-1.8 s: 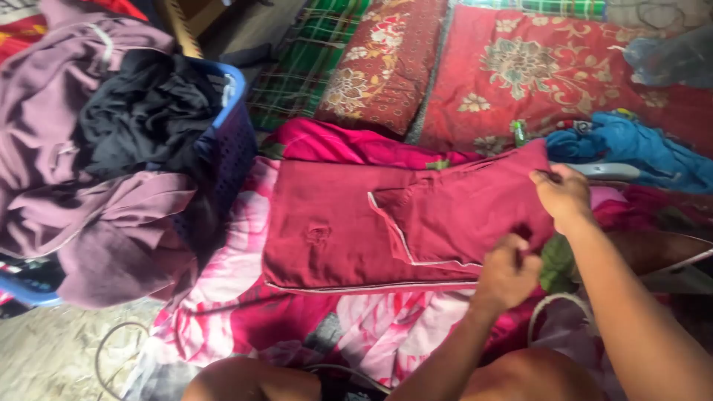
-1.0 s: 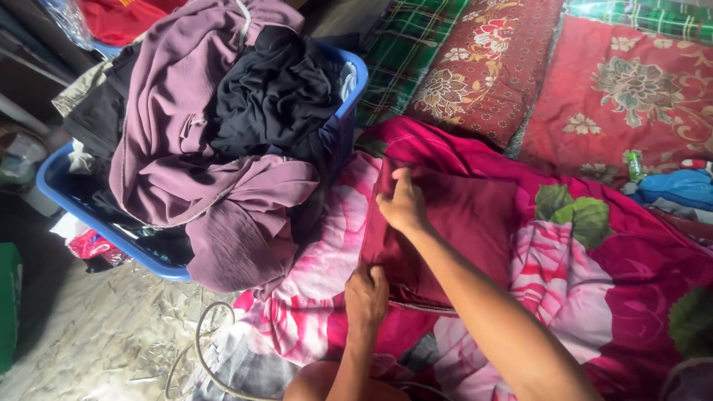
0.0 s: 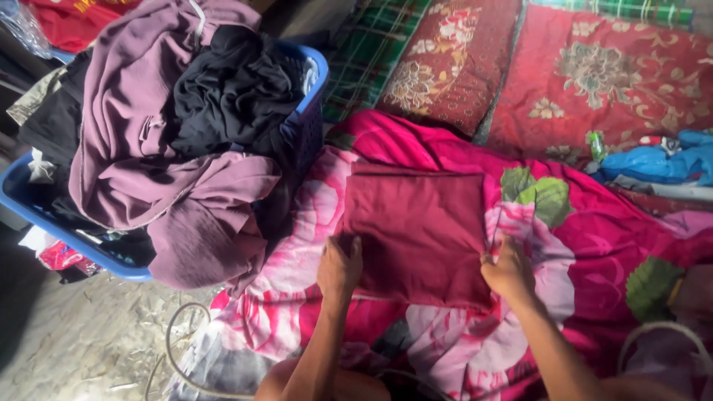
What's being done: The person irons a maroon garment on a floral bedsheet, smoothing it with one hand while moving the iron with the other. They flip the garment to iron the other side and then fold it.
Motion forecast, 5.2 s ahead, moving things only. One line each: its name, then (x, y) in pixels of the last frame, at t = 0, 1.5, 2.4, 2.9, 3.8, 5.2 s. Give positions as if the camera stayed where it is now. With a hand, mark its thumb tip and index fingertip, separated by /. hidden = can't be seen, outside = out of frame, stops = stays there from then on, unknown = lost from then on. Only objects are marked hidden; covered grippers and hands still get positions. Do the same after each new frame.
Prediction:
maroon garment: (417, 236) (412, 219) stops
grey corded clothes iron: (695, 299) (695, 299) (695, 299) (695, 299) (611, 216) (464, 216)
left hand: (357, 241)/(340, 245) (391, 217)/(382, 192) (385, 205)/(380, 178) (500, 244)/(497, 212) (396, 224)/(382, 197) (398, 212)/(392, 185)
right hand: (485, 255)/(498, 237) (407, 223)/(406, 199) (485, 194)/(496, 175) (625, 272)/(615, 268) (631, 191)/(646, 198) (467, 177)/(481, 187)

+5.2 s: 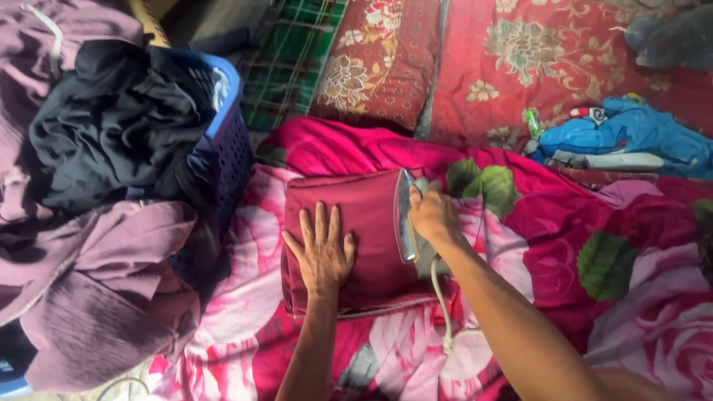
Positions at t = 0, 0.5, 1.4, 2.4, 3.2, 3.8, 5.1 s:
grey corded clothes iron: (419, 221) (448, 277) (362, 229) (364, 236) (360, 232) (360, 218) (411, 244)
left hand: (346, 236)/(335, 208) (343, 247)/(327, 218) (313, 270)/(293, 244) (274, 178)/(277, 182) (313, 274)/(290, 254) (306, 279)/(280, 258) (343, 237)/(323, 210)
right hand: (414, 186)/(430, 192) (442, 244)/(456, 246) (341, 206)/(359, 204) (344, 216)/(365, 211) (343, 224)/(360, 217) (339, 195)/(360, 190) (405, 212)/(423, 217)

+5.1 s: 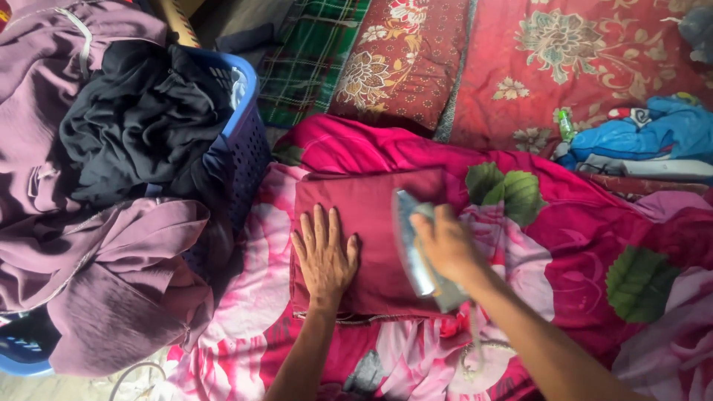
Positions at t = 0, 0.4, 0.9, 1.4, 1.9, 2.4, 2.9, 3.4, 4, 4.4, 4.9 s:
grey corded clothes iron: (423, 247) (439, 231) (440, 262) (374, 279) (443, 296) (347, 273) (454, 248) (414, 229) (439, 245) (392, 236) (434, 258)
left hand: (352, 238)/(334, 210) (353, 240)/(335, 211) (296, 267)/(273, 260) (306, 279)/(298, 287) (300, 286)/(292, 278) (299, 290)/(297, 268) (298, 284)/(274, 265) (345, 233)/(334, 206) (333, 233)/(316, 206) (331, 242)/(316, 214) (356, 232)/(345, 199)
right hand: (417, 216)/(437, 221) (433, 198)/(455, 196) (427, 226)/(446, 227) (357, 255)/(382, 242) (428, 262)/(446, 253) (328, 248)/(353, 232) (448, 213)/(471, 211) (405, 201)/(429, 190) (427, 217)/(451, 213) (382, 206)/(406, 196) (427, 222)/(431, 241)

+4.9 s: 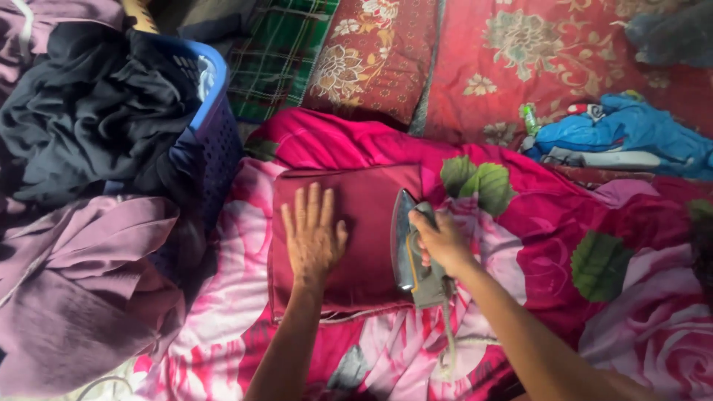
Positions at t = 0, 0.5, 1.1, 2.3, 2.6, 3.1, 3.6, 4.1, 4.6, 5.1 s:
grey corded clothes iron: (418, 248) (423, 230) (388, 270) (348, 313) (343, 309) (342, 314) (347, 292) (399, 286) (447, 285) (409, 259)
left hand: (340, 224)/(328, 190) (342, 217)/(325, 188) (287, 281)/(263, 257) (284, 306)/(270, 304) (267, 304)/(264, 303) (260, 303)/(257, 300) (285, 302)/(270, 303) (282, 302)/(271, 305) (304, 276)/(286, 261) (334, 280)/(310, 253)
right hand: (411, 213)/(415, 232) (421, 196)/(431, 217) (380, 237)/(390, 254) (324, 315)/(345, 300) (322, 315)/(333, 289) (315, 341)/(328, 310) (328, 309)/(338, 279) (387, 293)/(392, 273) (438, 273)/(443, 253) (400, 238)/(414, 230)

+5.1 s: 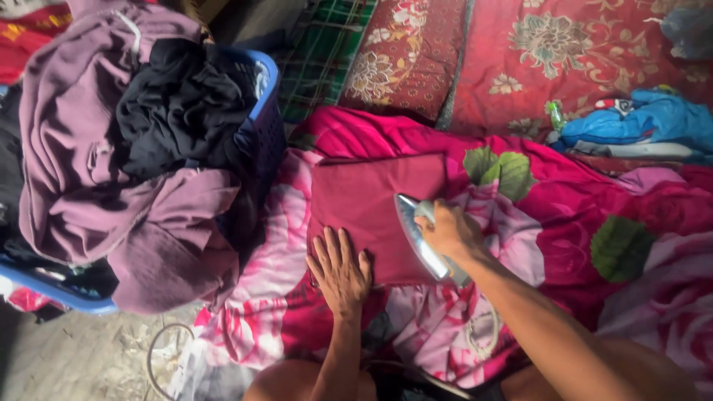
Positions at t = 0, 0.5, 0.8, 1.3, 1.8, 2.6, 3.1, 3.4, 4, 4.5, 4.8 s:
grey corded clothes iron: (430, 238) (448, 215) (429, 205) (420, 209) (433, 212) (417, 202) (460, 215) (407, 215) (440, 248) (394, 241) (399, 217)
left hand: (362, 255)/(342, 231) (362, 257)/(342, 231) (355, 221)/(338, 200) (351, 212)/(339, 187) (350, 211)/(337, 187) (351, 210)/(340, 185) (353, 210)/(341, 185) (352, 210)/(341, 185) (352, 213)/(339, 188) (343, 245)/(326, 221) (342, 245)/(325, 220)
right hand: (422, 219)/(435, 213) (442, 192)/(458, 190) (415, 181)/(425, 189) (410, 179)/(432, 179) (431, 181)/(447, 189) (411, 172)/(430, 174) (456, 180)/(469, 190) (396, 188)/(414, 189) (433, 217)/(450, 218) (381, 220)/(397, 217) (388, 187)/(406, 184)

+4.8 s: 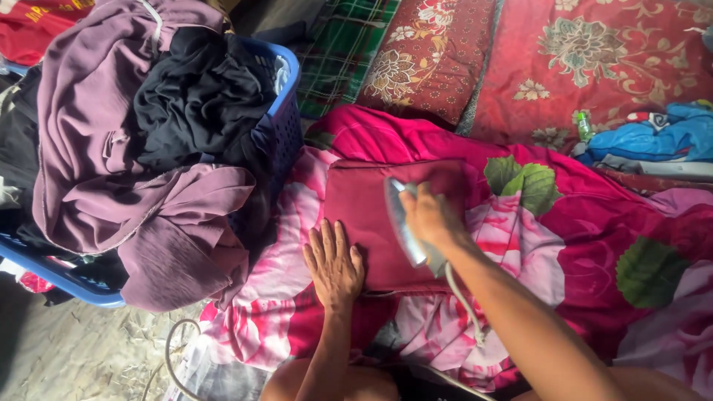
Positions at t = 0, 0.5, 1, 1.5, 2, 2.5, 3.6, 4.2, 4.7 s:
grey corded clothes iron: (413, 224) (436, 227) (449, 228) (404, 264) (402, 262) (395, 214) (460, 209) (469, 263) (416, 241)
left hand: (353, 250)/(337, 223) (355, 249)/(339, 223) (355, 249)/(339, 222) (338, 250)/(326, 227) (327, 238)/(310, 222) (348, 221)/(336, 197) (386, 221)/(367, 194) (374, 225)/(354, 201) (360, 241)/(345, 214)
right hand: (404, 193)/(423, 190) (421, 200)/(444, 192) (443, 194)/(463, 193) (389, 245)/(404, 242) (383, 240)/(398, 238) (384, 186)/(403, 184) (464, 173)/(477, 185) (463, 228)/(477, 246) (412, 214)/(430, 212)

